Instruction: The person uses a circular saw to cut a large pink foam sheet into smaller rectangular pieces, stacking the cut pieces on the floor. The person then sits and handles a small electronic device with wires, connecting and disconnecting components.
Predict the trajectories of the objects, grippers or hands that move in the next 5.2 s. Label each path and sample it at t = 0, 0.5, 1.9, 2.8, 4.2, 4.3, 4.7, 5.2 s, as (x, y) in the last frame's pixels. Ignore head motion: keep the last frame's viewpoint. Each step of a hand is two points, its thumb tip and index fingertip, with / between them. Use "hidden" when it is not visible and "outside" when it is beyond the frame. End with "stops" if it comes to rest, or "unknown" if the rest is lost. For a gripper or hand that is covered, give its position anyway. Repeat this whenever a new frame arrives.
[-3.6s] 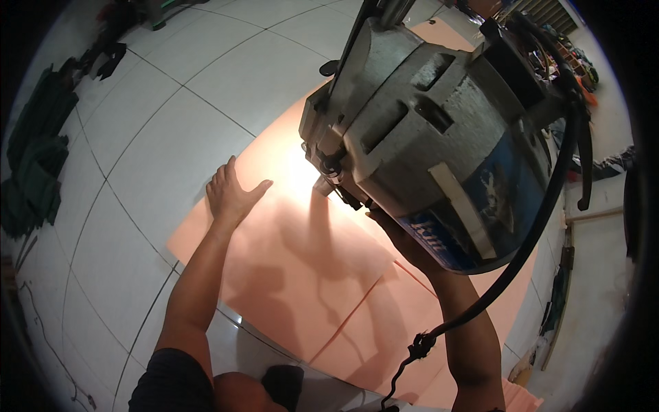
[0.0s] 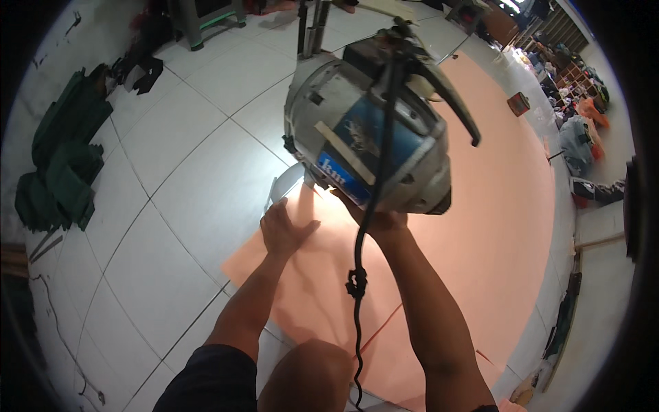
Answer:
grey electric cutting machine: (360, 139) (367, 124) (365, 145) (390, 197) stops
rectangular pink foam piece: (309, 278) (309, 278) (283, 298) stops
rectangular pink foam piece: hidden hidden hidden hidden (449, 393) (441, 402) outside outside
left hand: (317, 222)/(287, 197) (263, 240)/(231, 233) (248, 325)/(246, 316) (209, 307)/(201, 302) (382, 299)/(373, 274) (381, 300)/(370, 273) (384, 295)/(368, 291) (386, 291)/(375, 287)
right hand: (404, 174)/(372, 155) (344, 173)/(363, 146) (367, 197)/(364, 174) (407, 258)/(423, 231) outside/(427, 411) outside outside (420, 385)/(410, 380)

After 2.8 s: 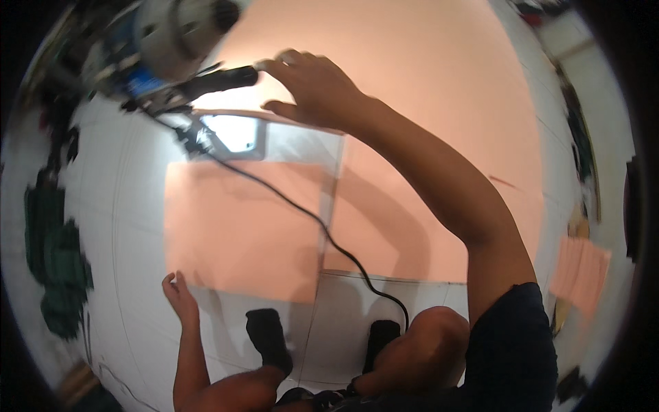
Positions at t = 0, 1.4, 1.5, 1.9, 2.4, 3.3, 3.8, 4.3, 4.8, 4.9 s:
rectangular pink foam piece: (402, 216) (402, 216) (402, 216) (402, 216) (414, 211) (421, 220) (500, 284) (505, 388) (479, 369) (466, 368)
rectangular pink foam piece: hidden (499, 261) (496, 276) (460, 362) (474, 368) stops
left hand: (182, 272)/(179, 273) (335, 177)/(313, 158) (334, 178)/(310, 159) (340, 173)/(328, 181) (338, 168)/(333, 172) (352, 179)/(349, 171) (462, 238)/(456, 213) (470, 390)/(479, 371) (450, 376)/(453, 358) (447, 373)/(446, 357)
right hand: (279, 103)/(276, 69) (494, 298)/(488, 294) (489, 317)/(484, 312) (446, 393)/(442, 396) (450, 262)/(441, 261) (437, 263)/(439, 260) (484, 323)/(488, 318) outside (466, 401)/(457, 398) (468, 399)/(457, 396)

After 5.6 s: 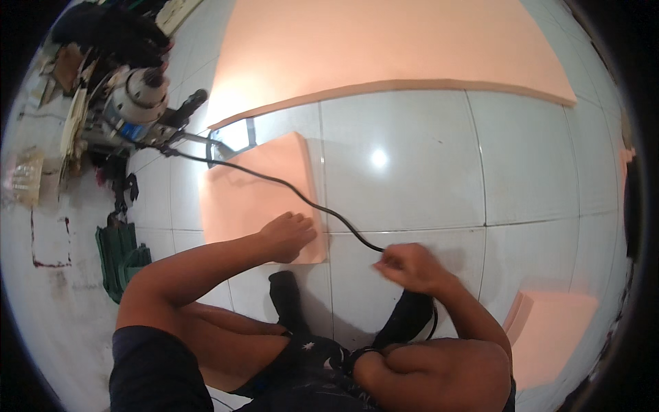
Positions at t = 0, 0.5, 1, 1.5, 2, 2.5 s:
rectangular pink foam piece: (259, 198) (259, 198) (269, 205) (221, 262) (289, 173) (580, 331)
left hand: (296, 246)/(303, 238) (216, 230)/(210, 220) (220, 223)/(224, 218) (168, 286)/(169, 273) (172, 238)/(169, 219) (538, 320)/(544, 299)
right hand: (380, 272)/(386, 263) (322, 246)/(345, 221) (309, 232)/(332, 217) (280, 296)/(271, 267) (389, 281)/(396, 227) unknown

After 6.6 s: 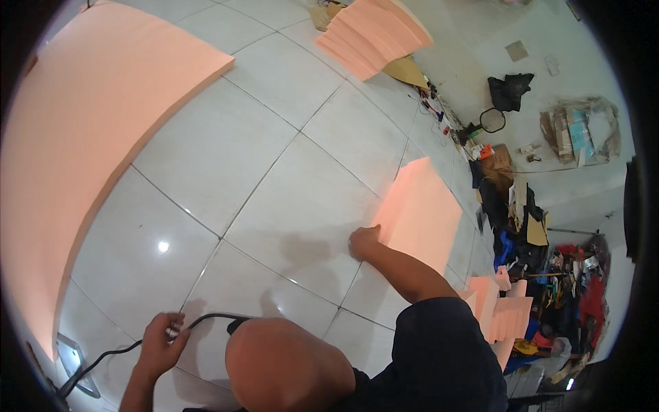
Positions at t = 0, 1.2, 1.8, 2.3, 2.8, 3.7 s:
rectangular pink foam piece: (422, 216) hidden hidden (410, 304) stops
left hand: (186, 335)/(180, 321) (177, 367)/(179, 357) (153, 359)/(146, 345) (179, 384)/(176, 375) outside/(165, 411) unknown

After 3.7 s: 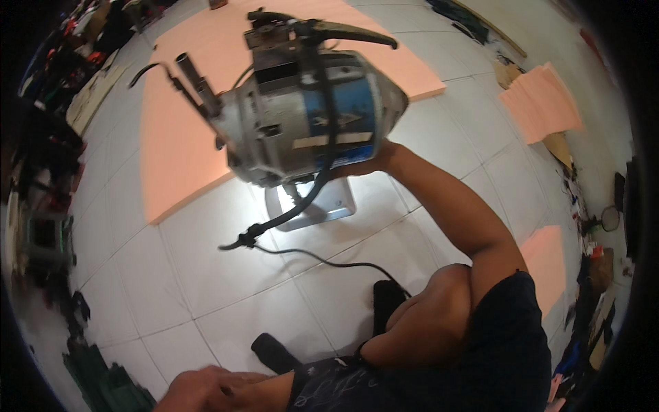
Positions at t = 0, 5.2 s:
grey electric cutting machine: (304, 124) (514, 113)
left hand: outside/(241, 382) (605, 200)/(601, 202)
right hand: (321, 182)/(305, 145) (578, 214)/(576, 220)

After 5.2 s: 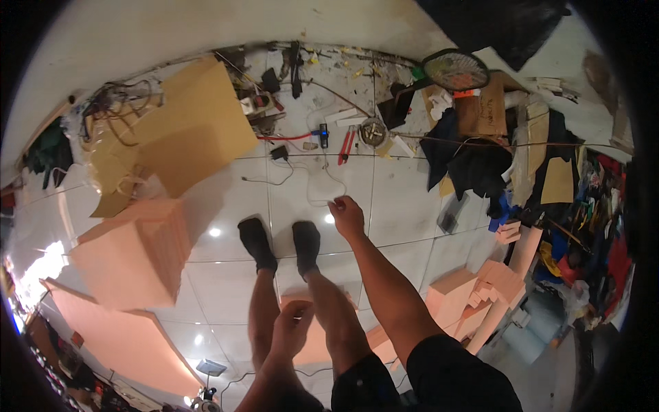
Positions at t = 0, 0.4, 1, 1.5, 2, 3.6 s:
small black device with red lanyard: (323, 135) (323, 135) (326, 135) (263, 220) (256, 221) (294, 241)
thin grey charging cable: (332, 183) (332, 183) (332, 183) (320, 187) (309, 185) (299, 175)
left hand: (313, 310)/(311, 304) (337, 281)/(334, 277) (317, 256)/(314, 254) (265, 222)/(265, 215) (257, 222)/(256, 218) (305, 249)/(305, 242)
right hand: (330, 204)/(338, 202) (321, 148)/(334, 146) (319, 147)/(329, 143) (280, 230)/(276, 210) (284, 227)/(283, 218) (287, 232)/(287, 224)

